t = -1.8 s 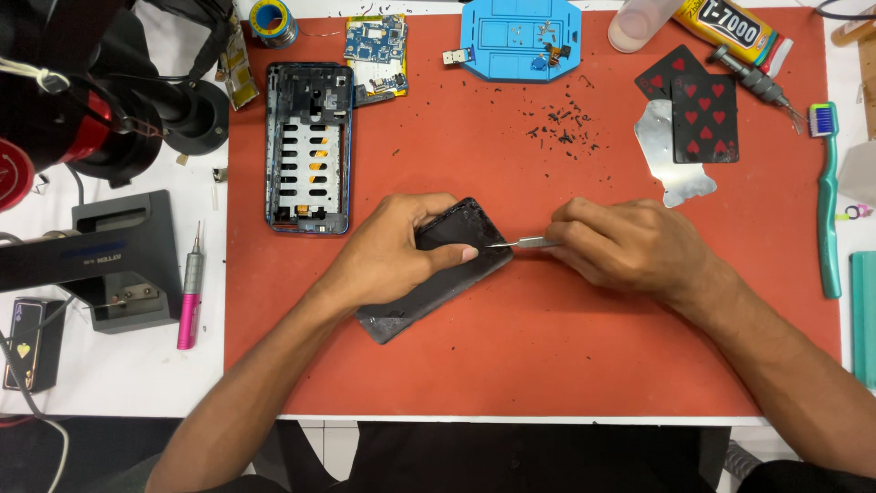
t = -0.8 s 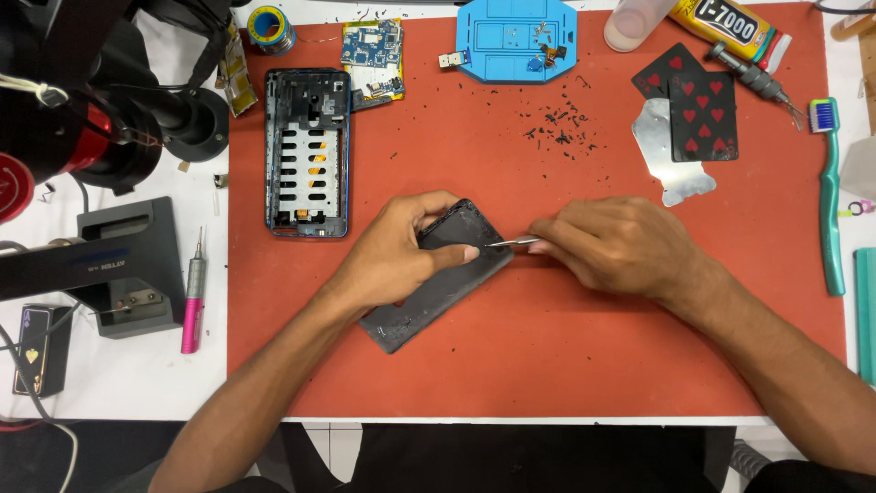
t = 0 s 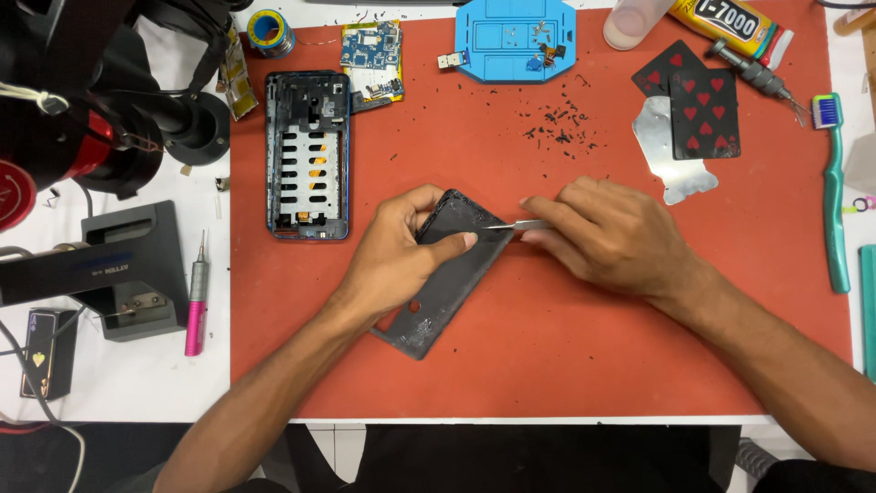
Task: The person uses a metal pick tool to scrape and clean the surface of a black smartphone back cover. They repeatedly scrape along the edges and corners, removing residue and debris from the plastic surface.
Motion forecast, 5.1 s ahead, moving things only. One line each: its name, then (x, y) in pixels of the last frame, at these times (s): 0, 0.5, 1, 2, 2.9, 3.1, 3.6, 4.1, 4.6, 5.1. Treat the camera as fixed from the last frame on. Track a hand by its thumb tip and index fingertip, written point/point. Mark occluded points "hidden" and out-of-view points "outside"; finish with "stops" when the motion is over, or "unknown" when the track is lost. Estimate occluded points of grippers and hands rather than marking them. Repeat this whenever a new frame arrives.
left hand: (470, 236)/(468, 219) (469, 236)/(472, 221) (475, 238)/(477, 225) (473, 241)/(477, 228) (473, 244)/(478, 229) (475, 244)/(480, 229) (478, 248)/(488, 225) (477, 249)/(486, 203) stops
right hand: (527, 227)/(530, 207) (537, 212)/(534, 206) (545, 211)/(536, 205) (533, 222)/(531, 219) (540, 222)/(538, 218) (537, 228)/(538, 219) (533, 228)/(535, 218) (545, 221)/(551, 226) (547, 226)/(538, 219) (534, 227)/(535, 224)

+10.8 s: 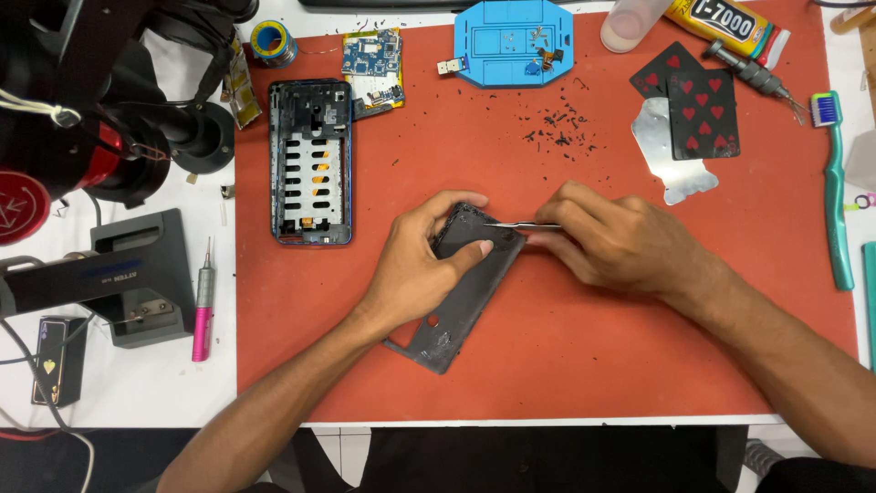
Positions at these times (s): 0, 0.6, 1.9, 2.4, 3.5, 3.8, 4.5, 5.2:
metal tweezers (pick tool): (553, 227) (554, 236) (557, 232) (569, 213) (570, 227) (570, 227) (578, 229) (590, 253)
left hand: (481, 246)/(488, 201) (485, 254)/(494, 209) (486, 259)/(497, 211) (485, 270)/(496, 215) (482, 253)/(499, 213) (495, 262)/(509, 220) (513, 260)/(520, 229) (515, 294)/(492, 289)
right hand: (530, 231)/(533, 218) (543, 232)/(540, 226) (531, 244)/(537, 221) (532, 224)/(541, 222) (531, 249)/(545, 221) (539, 229)/(563, 230) (531, 243)/(541, 243) (534, 278)/(546, 274)

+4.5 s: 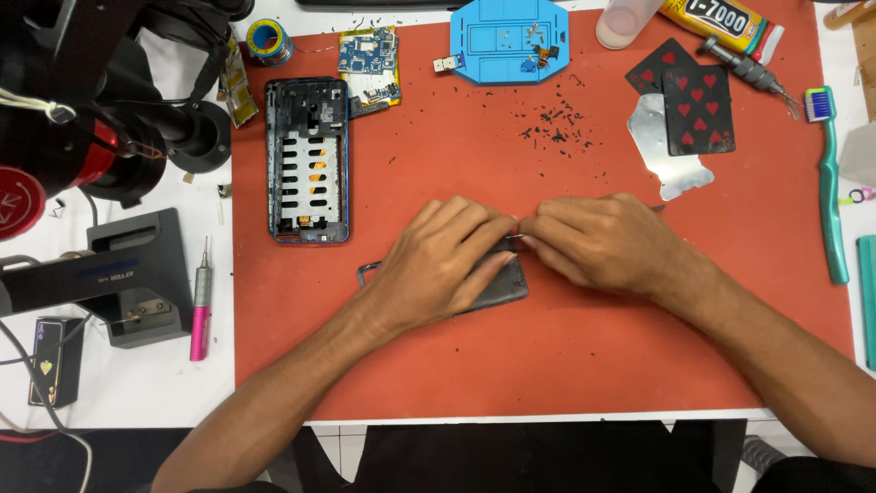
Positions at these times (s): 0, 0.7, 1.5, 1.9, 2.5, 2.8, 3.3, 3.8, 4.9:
black phone back cover: (443, 282) (444, 276) (445, 274) (449, 275) (449, 280) (449, 280) (447, 283) (457, 296) (456, 299)
metal tweezers (pick tool): (575, 225) (587, 249) (583, 259) (588, 229) (630, 176) (581, 210) (576, 258) (572, 289) (561, 276)
left hand: (509, 256)/(517, 224) (512, 289)/(489, 285) (507, 280)/(484, 290) (496, 242)/(493, 240) (549, 134)/(537, 130) (500, 198)/(497, 184) (498, 269)/(497, 228) (503, 264)/(486, 233) (507, 263)/(486, 241)
right hand: (528, 238)/(538, 239) (531, 274)/(543, 270) (519, 278)/(551, 276) (523, 237)/(551, 238) (596, 169)/(590, 165) (560, 213)/(553, 200) (549, 257)/(561, 259) (550, 286)/(556, 281) (537, 266)/(548, 276)

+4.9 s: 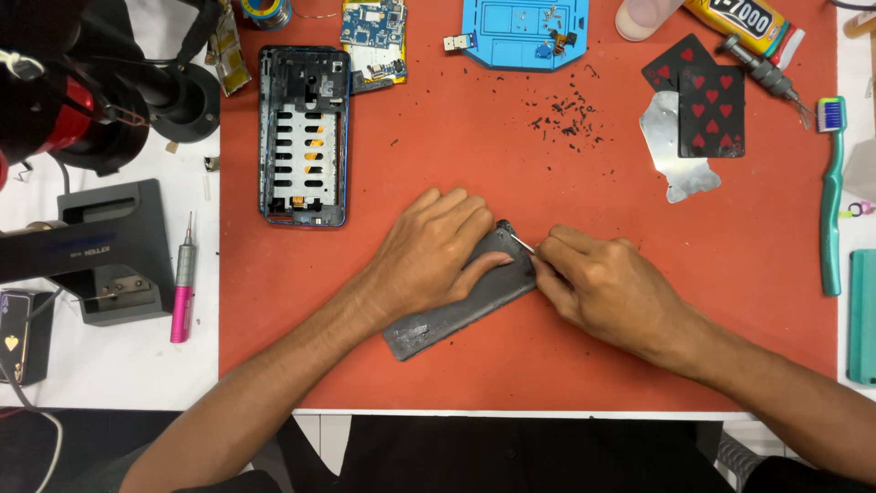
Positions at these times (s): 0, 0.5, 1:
metal tweezers (pick tool): (561, 273) (562, 274) (583, 251)
left hand: (508, 257)/(488, 234) (508, 257)/(488, 234) (519, 275)/(486, 233)
right hand: (538, 262)/(548, 272) (539, 261)/(550, 276) (557, 247)/(557, 256)

